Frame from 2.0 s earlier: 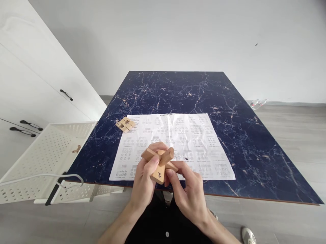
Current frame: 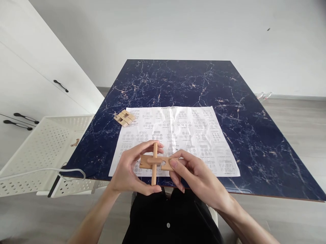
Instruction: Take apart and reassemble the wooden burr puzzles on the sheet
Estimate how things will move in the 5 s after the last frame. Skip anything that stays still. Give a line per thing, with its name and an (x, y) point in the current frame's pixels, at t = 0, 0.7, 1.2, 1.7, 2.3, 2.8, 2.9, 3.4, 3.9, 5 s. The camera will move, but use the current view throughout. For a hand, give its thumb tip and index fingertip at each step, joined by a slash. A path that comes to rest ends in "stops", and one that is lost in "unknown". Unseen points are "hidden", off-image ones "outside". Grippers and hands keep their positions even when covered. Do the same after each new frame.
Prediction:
flat wooden piece with closed slot: (154, 163) (145, 142) (143, 162) (136, 147) (148, 161) (146, 144) (149, 146) (159, 153) (138, 151) (113, 137)
flat notched wooden piece marked 2: (155, 161) (149, 158) (168, 157) (169, 142) (172, 143) (172, 143) (172, 143) (164, 152) (142, 146) (121, 131)
flat notched wooden piece marked 3: (159, 163) (157, 146) (158, 156) (144, 146) (166, 160) (188, 139) (185, 139) (172, 145) (145, 141) (128, 128)
left hand: (162, 190)/(159, 142) (157, 162)/(153, 136) (143, 150)/(151, 154) (138, 150)/(142, 151) (142, 155)/(145, 155) (144, 147)/(140, 140) (147, 148)/(143, 142) (174, 164)/(171, 139) (149, 149)/(145, 139) (151, 156)/(150, 162)
right hand: (169, 159)/(170, 171) (158, 169)/(153, 171) (177, 165)/(173, 175) (179, 147)/(176, 147) (175, 158)/(176, 172) (194, 141)/(196, 148) (192, 140)/(194, 149) (180, 145)/(182, 155) (180, 150)/(181, 155) (200, 152)/(201, 157)

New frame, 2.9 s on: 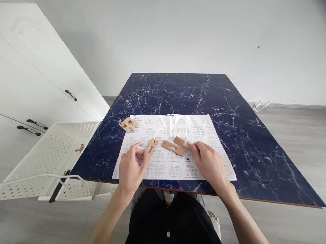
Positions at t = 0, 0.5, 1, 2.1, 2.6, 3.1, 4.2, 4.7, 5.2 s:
flat wooden piece with closed slot: (151, 147) (159, 152) (142, 152) (123, 138) stops
flat notched wooden piece marked 2: (173, 148) (164, 155) (144, 150) (126, 136) stops
flat notched wooden piece marked 3: (183, 144) (171, 148) (148, 145) (132, 133) stops
left hand: (149, 152)/(145, 146) (173, 167)/(171, 144) (151, 153)/(148, 143) (153, 158)/(152, 164) (151, 156)/(150, 162) (151, 156)/(150, 161) (150, 156)/(146, 164) (134, 127)/(121, 117) (136, 125)/(125, 113)
right hand: (190, 145)/(193, 154) (180, 149)/(182, 159) (179, 154)/(180, 159) (198, 156)/(200, 161) (197, 157)/(197, 161) stops

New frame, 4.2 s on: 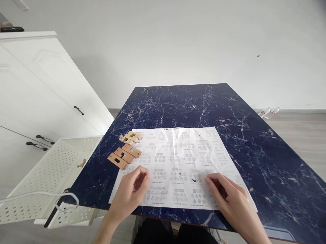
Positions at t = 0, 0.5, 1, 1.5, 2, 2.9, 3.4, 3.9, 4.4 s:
pale notched wooden block marked 3: (126, 140) (126, 140) (130, 141) (134, 137) (180, 170) (168, 165) (166, 163) (166, 163) (162, 162)
pale notched wooden block marked 2: (130, 138) (130, 138) (132, 138) (136, 135) (184, 170) (181, 169) stops
pale notched wooden block marked 1: (134, 136) (134, 136) (134, 135) (137, 132) (187, 167) (190, 170) (193, 175) (178, 184) (150, 169)
left hand: (152, 178)/(148, 187) (136, 143)/(123, 132) (138, 140)/(127, 128) (141, 137)/(137, 128) (191, 182)/(192, 157) (169, 171)/(171, 157) (166, 167)/(166, 163) (174, 180)/(181, 196) (151, 170)/(154, 176)
right hand: (207, 182)/(206, 185) (207, 182)/(207, 185) (207, 181)/(206, 185) (206, 182)/(206, 185) (207, 180)/(207, 184) (190, 181)/(187, 161) (193, 183)/(191, 165) (176, 201)/(180, 169) (175, 165)/(165, 160)

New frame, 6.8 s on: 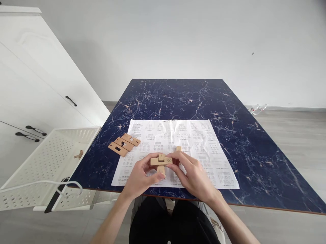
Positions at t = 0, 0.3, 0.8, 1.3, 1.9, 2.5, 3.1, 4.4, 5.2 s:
pale notched wooden block marked 3: (161, 161) (161, 161) (162, 163) (162, 164) (158, 157) (158, 158) (154, 158) (167, 173) (160, 181)
pale notched wooden block marked 2: (178, 149) (178, 149) (178, 149) (178, 149) (181, 160) (179, 165) (165, 163) (175, 170) (167, 183)
pale notched wooden block marked 1: (161, 167) (161, 167) (162, 168) (162, 169) (159, 162) (159, 164) (157, 162) (171, 179) (167, 184)
left hand: (167, 174)/(166, 159) (168, 178)/(165, 157) (169, 180)/(165, 157) (169, 182)/(164, 158) (167, 173)/(159, 150) (167, 176)/(158, 151) (166, 174)/(156, 149) (182, 186)/(175, 163) (177, 204)/(171, 166)
right hand: (169, 163)/(166, 160) (168, 164)/(167, 163) (169, 166)/(166, 164) (169, 167)/(167, 163) (178, 172)/(178, 148) (180, 159)/(181, 170) (170, 163)/(163, 175) (174, 165)/(169, 183) (172, 173)/(185, 191)

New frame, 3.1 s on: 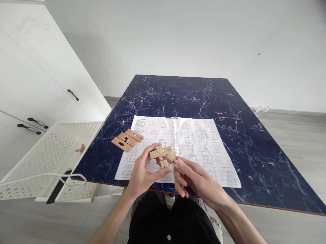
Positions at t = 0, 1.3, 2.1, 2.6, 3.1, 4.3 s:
pale notched wooden block marked 3: (159, 153) (172, 167) (166, 176) (213, 137) (222, 126) (222, 126)
pale notched wooden block marked 2: (172, 158) (181, 165) (173, 177) (214, 136) (223, 126) (223, 126)
pale notched wooden block marked 1: (162, 157) (176, 173) (172, 178) (213, 138) (222, 126) (222, 126)
left hand: (170, 169)/(161, 145) (186, 182)/(181, 158) (181, 198)/(176, 161) (158, 167)/(158, 161) (157, 167)/(157, 163) (136, 145)/(121, 129)
right hand: (176, 159)/(167, 170) (180, 160)/(173, 178) (177, 168)/(189, 186) (220, 134)/(216, 149) (221, 141)/(219, 149) (211, 166)/(209, 169)

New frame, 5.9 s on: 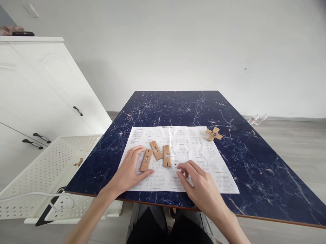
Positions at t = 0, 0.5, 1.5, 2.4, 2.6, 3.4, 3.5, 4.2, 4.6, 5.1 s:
flat wooden piece with closed slot: (146, 160) (143, 152) (155, 154) (159, 155) (158, 156) (163, 158) (163, 159) (163, 163) (146, 161) (136, 163)
flat notched wooden piece marked 3: (167, 156) (167, 155) (167, 165) (168, 167) (167, 167) (167, 167) (167, 167) (168, 169) (152, 166) (141, 168)
left hand: (152, 170)/(146, 150) (143, 158)/(141, 160) (153, 167)/(155, 152) (155, 169)/(157, 155) (155, 169)/(155, 155) (158, 171)/(160, 157) (159, 172)/(161, 157) (161, 174)/(156, 154) (141, 156)/(153, 158) (130, 157)/(141, 161)
right hand: (180, 171)/(178, 171) (170, 159)/(171, 164) (172, 169)/(175, 182) (171, 173)/(172, 184) (170, 173)/(170, 182) (169, 172)/(161, 169) (169, 173)/(161, 169) (171, 172)/(164, 171) (156, 172)/(154, 174) (160, 154)/(162, 158)

